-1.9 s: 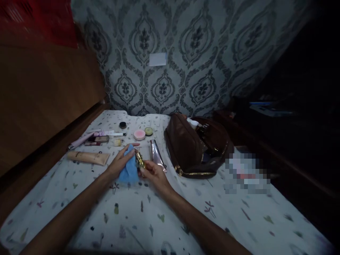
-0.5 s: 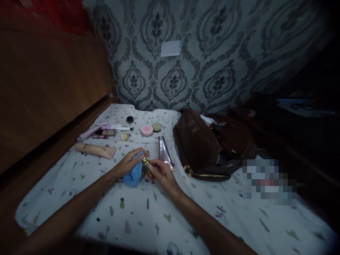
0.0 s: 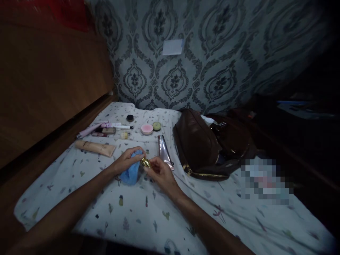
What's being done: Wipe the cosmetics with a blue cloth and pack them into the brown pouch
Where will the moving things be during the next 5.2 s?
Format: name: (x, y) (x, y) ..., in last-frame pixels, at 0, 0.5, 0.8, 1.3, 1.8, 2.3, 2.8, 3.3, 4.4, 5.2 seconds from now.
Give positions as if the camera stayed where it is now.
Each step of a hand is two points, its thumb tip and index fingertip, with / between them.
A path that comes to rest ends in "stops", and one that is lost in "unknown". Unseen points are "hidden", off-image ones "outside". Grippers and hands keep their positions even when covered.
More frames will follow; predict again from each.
blue cloth: (131, 171) (131, 171) (132, 171) (136, 171) (136, 178) (136, 182) (135, 179) (134, 181) (180, 173) (190, 170)
small gold bottle: (146, 164) (145, 162) (144, 163) (147, 159) (149, 164) (148, 173) (150, 165) (150, 166) (235, 143) (266, 139)
left hand: (145, 155)/(144, 157) (144, 157)/(148, 155) (145, 157)/(144, 157) (144, 150)/(154, 154) (152, 159)/(155, 163) (152, 156)/(155, 169) (151, 158)/(152, 162) (151, 159)/(152, 167) (203, 156)/(197, 164) (223, 191)/(235, 185)
right hand: (143, 167)/(147, 165) (148, 162)/(144, 165) (145, 166)/(144, 164) (146, 163)/(144, 165) (149, 161)/(150, 153) (154, 160)/(152, 158) (157, 157)/(156, 155) (157, 157)/(155, 152) (252, 139)/(250, 138) (267, 133)/(263, 134)

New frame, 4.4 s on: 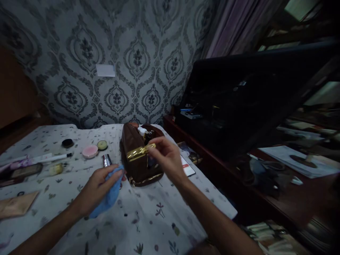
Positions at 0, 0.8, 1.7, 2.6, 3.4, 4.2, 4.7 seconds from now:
blue cloth: (108, 195) (130, 183) (131, 188) (131, 195) (131, 191) (131, 189) (130, 187)
small gold bottle: (140, 152) (164, 141) (159, 148) (159, 152) (159, 154) hidden hidden
left hand: (125, 169)/(127, 177) (155, 189)/(163, 179) (157, 187)/(159, 183) (157, 188)/(158, 179) (156, 190)/(157, 182) (151, 196)/(159, 180) (153, 195)/(157, 179)
right hand: (147, 147)/(149, 145) (163, 137)/(163, 137) (161, 148)/(160, 151) (160, 149)/(158, 150) (162, 153)/(160, 152) (160, 154)/(158, 154) (157, 156)/(157, 155)

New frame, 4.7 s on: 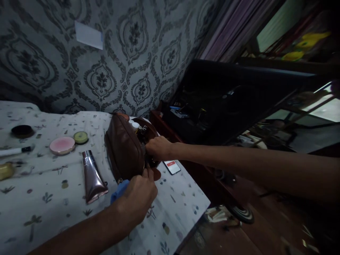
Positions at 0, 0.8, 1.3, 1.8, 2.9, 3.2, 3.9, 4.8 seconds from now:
blue cloth: (120, 191) (120, 190) (119, 190) (117, 190) (75, 229) (56, 246) hidden (53, 187)
metallic rose-silver tube: (93, 177) (93, 177) (93, 177) (93, 177) (93, 177) (93, 177) (81, 175) (80, 173)
slim white tube with black cap: (15, 151) (15, 151) (15, 151) (15, 151) (15, 151) (15, 151) hidden (73, 157)
left hand: (146, 199)/(150, 180) (144, 198)/(150, 181) (141, 199)/(149, 181) (144, 188)/(146, 183) (96, 210)/(104, 197) (61, 214)/(66, 216) unknown
right hand: (153, 155)/(151, 154) (155, 155)/(156, 144) stops

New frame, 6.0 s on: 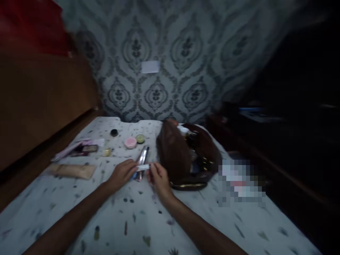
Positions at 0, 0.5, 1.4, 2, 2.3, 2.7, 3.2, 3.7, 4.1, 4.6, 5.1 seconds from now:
blue cloth: (134, 175) (129, 168) (97, 152) (96, 154) (98, 151) (111, 154) (132, 177) (130, 169) (131, 166) (127, 171) (124, 169)
slim white tube with black cap: (143, 167) (138, 157) (132, 158) stops
white and pink printed tube: (95, 142) (95, 142) (95, 142) (100, 140) (101, 136) (118, 139) (141, 164) (148, 165) (141, 173) (142, 172) (140, 173)
left hand: (139, 168)/(140, 170) (131, 159)/(130, 159) (98, 141)/(99, 138) (100, 141)/(101, 140) (101, 133)/(101, 136) (116, 135)/(113, 140) (139, 159)/(137, 161) (130, 166)/(132, 158) (130, 160)/(134, 155) (140, 166)/(133, 163) (133, 160)/(124, 171)
right hand: (150, 163)/(149, 170) (151, 164)/(148, 166) (145, 164)/(144, 167) (145, 165)/(144, 168) (146, 167)/(143, 166) (141, 173)/(137, 164) (140, 175)/(142, 170) (148, 169)/(148, 165) (143, 176)/(141, 172) (146, 176)/(142, 166) (148, 172)/(144, 175)

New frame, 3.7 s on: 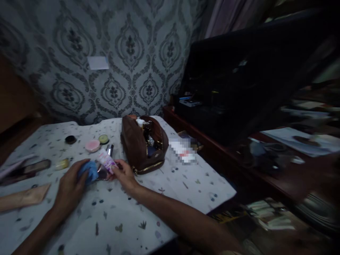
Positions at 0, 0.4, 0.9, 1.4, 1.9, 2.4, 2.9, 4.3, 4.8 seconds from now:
blue cloth: (89, 172) (90, 169) (85, 175) (80, 175) (92, 174) (101, 174) (90, 166) (86, 177) (75, 177)
metallic rose-silver tube: (109, 152) (109, 152) (109, 152) (109, 152) (109, 152) (109, 152) (109, 152) (98, 153) (90, 155)
white and pink printed tube: (108, 162) (100, 172) (102, 170) (98, 172) (99, 174) (110, 173) (102, 174) (99, 179) (94, 172)
left hand: (88, 170)/(90, 161) (88, 164)/(92, 157) (98, 165)/(92, 166) (89, 162)/(82, 177) unknown
right hand: (109, 166)/(111, 162) (103, 174)/(103, 171) (105, 172)/(104, 165) (107, 168)/(106, 173) (102, 178)/(105, 168) (100, 179)/(104, 171) (105, 175)/(108, 168) (109, 169)/(107, 164) (107, 167)/(108, 161)

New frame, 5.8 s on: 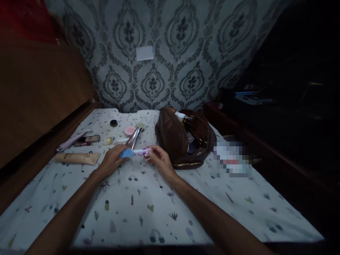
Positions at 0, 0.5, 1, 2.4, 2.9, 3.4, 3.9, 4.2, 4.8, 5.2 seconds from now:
blue cloth: (127, 154) (129, 158) (131, 161) (129, 158) (123, 164) (121, 166) (123, 165) (124, 166) (129, 160) (131, 164)
white and pink printed tube: (142, 152) (142, 159) (146, 175) (141, 165) (138, 164) (135, 163) (136, 168) (132, 169) (133, 172) (142, 155)
left hand: (127, 154)/(131, 151) (136, 156)/(135, 162) (140, 162)/(139, 158) (136, 155)/(134, 156) (130, 149)/(134, 151) (129, 147)/(131, 155) (130, 152)/(130, 154) (131, 151)/(127, 157) (137, 157)/(135, 154) (141, 163)/(138, 164)
right hand: (147, 152)/(147, 149) (147, 153)/(145, 149) (141, 162)/(138, 167) (133, 172)/(136, 157) (137, 166)/(139, 164) (138, 168)/(134, 163) (136, 166)/(134, 163) (129, 180)/(130, 166) (135, 171)/(131, 167) (142, 159)/(141, 152)

